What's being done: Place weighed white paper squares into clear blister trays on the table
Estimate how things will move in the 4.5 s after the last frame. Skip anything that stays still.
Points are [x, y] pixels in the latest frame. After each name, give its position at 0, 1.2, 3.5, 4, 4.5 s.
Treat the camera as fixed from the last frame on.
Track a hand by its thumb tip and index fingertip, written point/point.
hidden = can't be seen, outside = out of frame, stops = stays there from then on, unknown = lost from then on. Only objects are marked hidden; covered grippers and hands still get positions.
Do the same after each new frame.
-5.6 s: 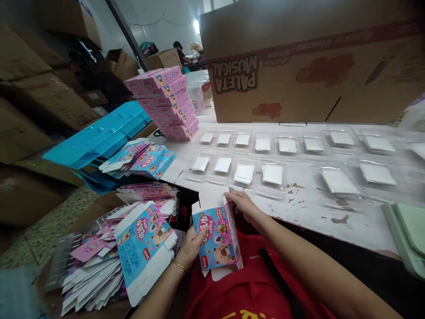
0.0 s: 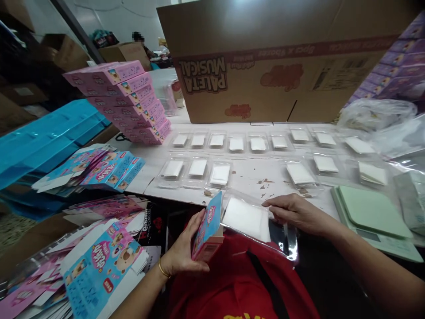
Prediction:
blue and pink printed carton: [209, 228] [215, 265] [218, 243] [216, 246] [214, 249]
left hand: [206, 272]/[203, 213] [212, 290]/[228, 255] [204, 233]/[210, 222] unknown
right hand: [274, 210]/[268, 215] [240, 272]/[223, 252] unknown

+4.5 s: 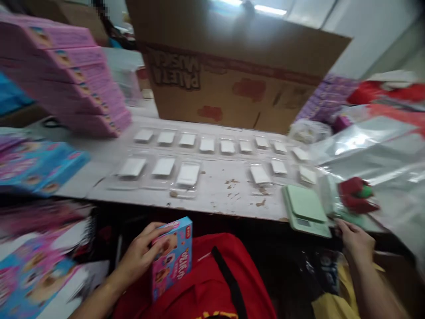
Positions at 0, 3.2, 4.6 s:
blue and pink printed carton: [172, 257] outside outside
blue and pink printed carton: [33, 279] hidden [153, 271]

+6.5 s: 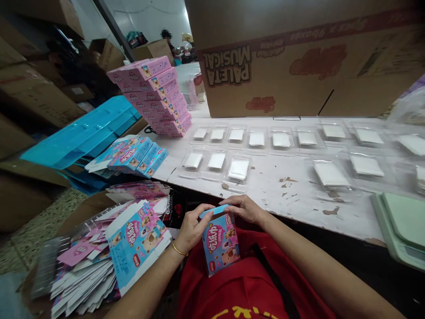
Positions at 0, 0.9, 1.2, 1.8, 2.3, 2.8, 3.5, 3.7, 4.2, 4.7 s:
blue and pink printed carton: [220, 239] hidden hidden [232, 236] [229, 242] [226, 242] [210, 253] [204, 226] [205, 220] [205, 224]
clear blister tray with white paper: [238, 169] [238, 169] [238, 169] [238, 169] [238, 169] [238, 169] [238, 169] [238, 170] [245, 199] [237, 221]

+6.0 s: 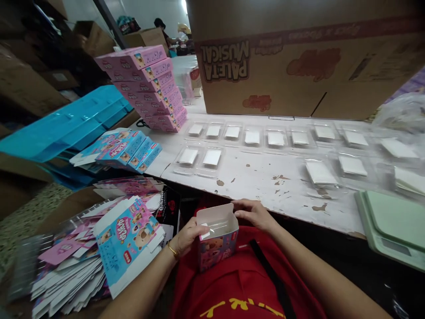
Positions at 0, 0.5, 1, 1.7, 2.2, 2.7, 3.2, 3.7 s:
blue and pink printed carton: [218, 239] [216, 238] [218, 240] [217, 237] [217, 234] [218, 230] [221, 240] [219, 239]
left hand: [211, 229]/[220, 222] [209, 210]/[213, 196] [217, 220]/[224, 215] [213, 223]/[221, 215] unknown
right hand: [235, 213]/[230, 206] [223, 203]/[214, 204] [231, 218]/[222, 212] [384, 219]/[391, 205] outside outside [228, 216]/[226, 213] [223, 225]/[217, 212]

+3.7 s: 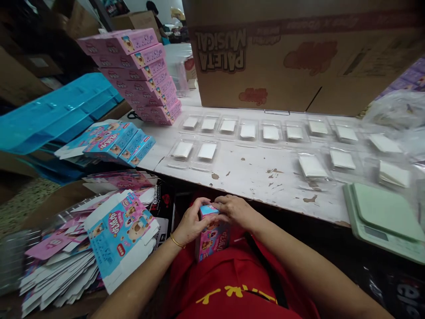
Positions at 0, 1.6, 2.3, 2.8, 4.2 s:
blue and pink printed carton: [212, 231] [100, 132] stops
blue and pink printed carton: [122, 235] [102, 250] [200, 235] [211, 230] [188, 232]
left hand: [211, 216]/[208, 201] [59, 250]/[59, 248] [198, 221]/[203, 222] [217, 246]/[217, 214] [193, 203]/[197, 193]
right hand: [216, 217]/[211, 205] [243, 201]/[240, 192] [222, 231]/[222, 229] [222, 235]/[218, 244] [204, 201]/[196, 199]

